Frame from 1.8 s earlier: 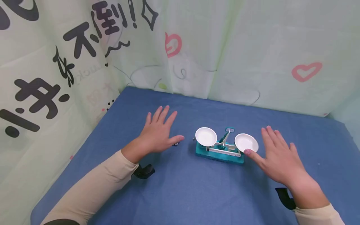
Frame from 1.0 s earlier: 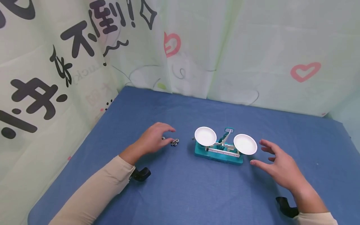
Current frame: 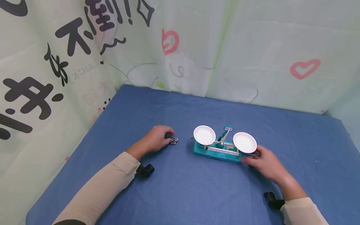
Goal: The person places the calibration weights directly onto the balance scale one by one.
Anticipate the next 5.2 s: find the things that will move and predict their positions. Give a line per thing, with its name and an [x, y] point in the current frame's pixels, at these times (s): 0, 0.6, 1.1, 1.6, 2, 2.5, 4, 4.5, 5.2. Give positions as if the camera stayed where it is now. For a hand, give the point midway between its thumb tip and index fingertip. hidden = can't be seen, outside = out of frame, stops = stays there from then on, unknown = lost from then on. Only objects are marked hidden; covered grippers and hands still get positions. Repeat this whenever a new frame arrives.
large steel calibration weight: [173, 139] [173, 139] [173, 139] [173, 139] [175, 131] [187, 130] [203, 130] [205, 133] [204, 134]
left hand: [179, 137] [179, 139] [178, 139] [178, 139] [181, 132] [192, 130] [208, 132] [210, 133] [185, 131]

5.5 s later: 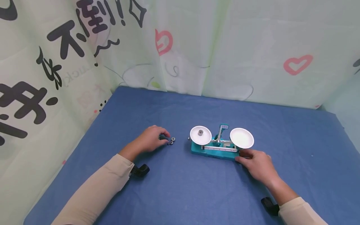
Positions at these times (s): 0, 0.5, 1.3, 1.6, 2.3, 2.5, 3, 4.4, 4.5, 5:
tiny steel calibration weight: [168, 144] [169, 143] [179, 132] [191, 130] [195, 131] [197, 131] [196, 130] [196, 133] stops
left hand: [174, 139] [175, 142] [184, 133] [195, 131] [200, 132] [202, 132] [201, 130] [180, 135] stops

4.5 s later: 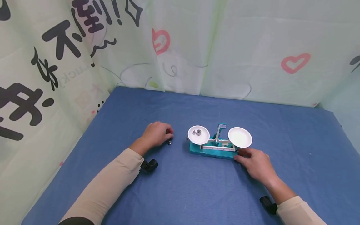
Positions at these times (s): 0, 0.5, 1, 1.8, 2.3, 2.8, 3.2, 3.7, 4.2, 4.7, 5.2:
teal balance scale with white pans: [214, 145] [214, 145] [214, 145] [215, 145] [214, 145] [214, 145] [214, 146] [214, 145] [215, 145] [207, 144] [207, 143]
medium steel calibration weight: [172, 137] [172, 137] [180, 131] [205, 132] [205, 134] [197, 136] stops
small steel calibration weight: [170, 142] [170, 142] [170, 142] [170, 142] [170, 142] [170, 142] [170, 142] [170, 142] [170, 142] [169, 141] [174, 130]
left hand: [178, 135] [179, 136] [185, 130] [209, 132] [210, 134] [198, 129] [182, 136] [177, 143] [177, 143] [175, 141] [180, 131]
right hand: [239, 152] [239, 153] [239, 152] [239, 153] [239, 153] [239, 153] [239, 153] [239, 152] [239, 153] [232, 151] [231, 150]

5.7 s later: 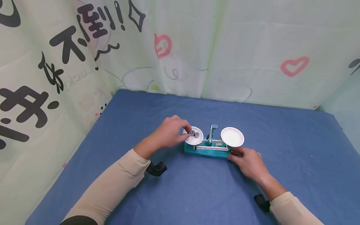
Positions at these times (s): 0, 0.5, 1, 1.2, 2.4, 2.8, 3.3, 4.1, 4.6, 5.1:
large steel calibration weight: hidden hidden hidden hidden hidden [159, 140] [160, 138] [201, 123] [230, 128] [234, 133]
left hand: [194, 134] [198, 137] [198, 137] [198, 137] [168, 136] [165, 141] [168, 138] [206, 126] [234, 130] [238, 133]

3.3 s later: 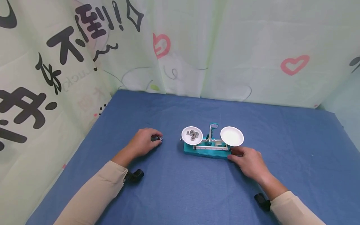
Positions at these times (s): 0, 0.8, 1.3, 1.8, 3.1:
large steel calibration weight: [160, 138] [200, 123] [230, 128] [234, 132] [234, 135]
left hand: [168, 139] [205, 126] [234, 130] [238, 133] [238, 133]

